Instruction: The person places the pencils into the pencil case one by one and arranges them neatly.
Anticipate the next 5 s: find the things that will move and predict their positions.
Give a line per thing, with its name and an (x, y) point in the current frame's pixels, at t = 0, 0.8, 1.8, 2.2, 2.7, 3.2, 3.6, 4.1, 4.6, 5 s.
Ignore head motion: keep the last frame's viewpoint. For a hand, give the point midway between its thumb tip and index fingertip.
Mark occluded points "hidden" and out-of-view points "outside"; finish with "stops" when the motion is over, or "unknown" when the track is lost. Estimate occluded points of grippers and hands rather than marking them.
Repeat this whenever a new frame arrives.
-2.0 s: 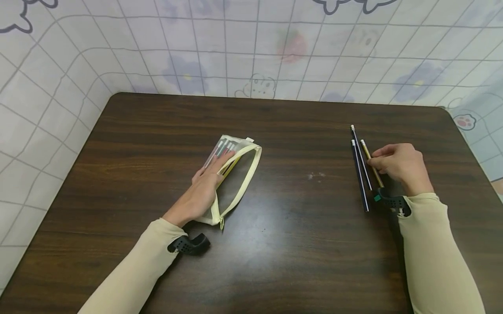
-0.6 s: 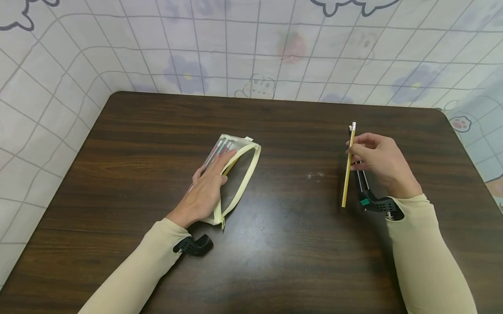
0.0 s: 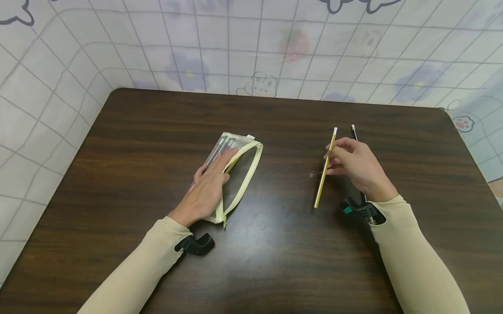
yellow pencil with white eraser: (325, 167) (293, 172) (248, 173) (239, 172) (232, 170) hidden hidden hidden hidden hidden
right hand: (324, 151) (296, 155) (255, 161) (242, 166) (234, 164) (237, 162) (253, 156) (283, 143) (318, 132) (346, 126)

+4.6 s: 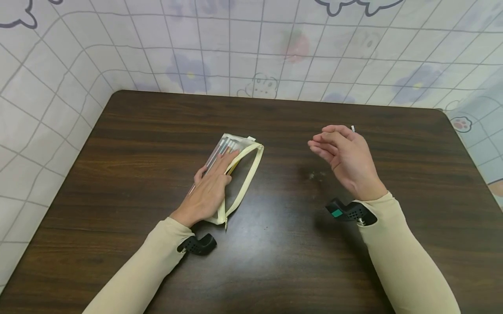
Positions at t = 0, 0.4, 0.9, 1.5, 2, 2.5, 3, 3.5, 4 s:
dark blue pencil with white eraser: (354, 130) (354, 130) (354, 130) (354, 130) (354, 130) (365, 156) (366, 156) (372, 161) (377, 158)
right hand: (318, 133) (345, 127) (366, 125) (370, 130) (364, 141) (358, 148) (358, 150) (364, 158) (367, 157)

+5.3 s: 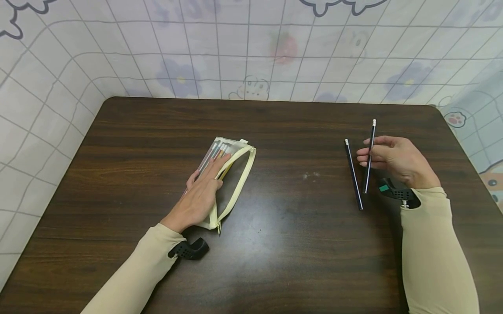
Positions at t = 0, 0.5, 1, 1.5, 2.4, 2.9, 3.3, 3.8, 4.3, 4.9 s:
dark blue pencil with white eraser: (370, 156) (365, 153) (352, 151) (335, 153) (308, 163) (294, 169) (285, 173) (273, 181) (259, 176) (239, 178)
right hand: (360, 147) (354, 143) (342, 142) (328, 144) (304, 153) (292, 159) (284, 163) (273, 167) (263, 166) (240, 172)

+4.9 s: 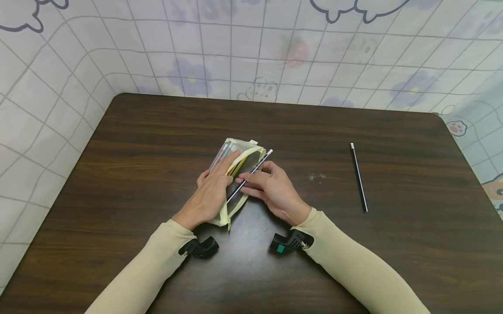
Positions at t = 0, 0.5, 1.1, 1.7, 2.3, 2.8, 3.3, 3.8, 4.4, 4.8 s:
right hand: (249, 171) (242, 173) (234, 169) (239, 166) (243, 165) (269, 152) (302, 142) (332, 137) (358, 135) (362, 138)

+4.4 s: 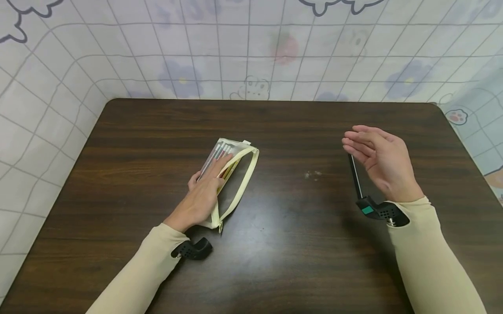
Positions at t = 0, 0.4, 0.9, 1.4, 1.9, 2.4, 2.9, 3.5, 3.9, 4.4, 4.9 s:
dark blue pencil with white eraser: (354, 174) (354, 174) (354, 174) (354, 174) (355, 173) (354, 173) (356, 172) (355, 174) (346, 175) (323, 176) (283, 178)
right hand: (350, 130) (355, 133) (356, 140) (353, 146) (349, 150) (345, 155) (346, 157) (347, 155) (338, 155) (320, 156) (287, 157)

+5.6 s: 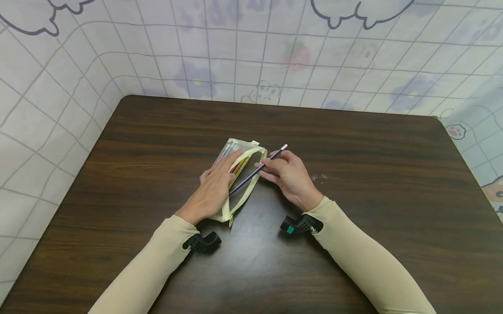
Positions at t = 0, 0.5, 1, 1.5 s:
dark blue pencil with white eraser: (257, 171) (246, 173) (240, 171) (236, 170)
right hand: (266, 159) (249, 165) (240, 170) (242, 170)

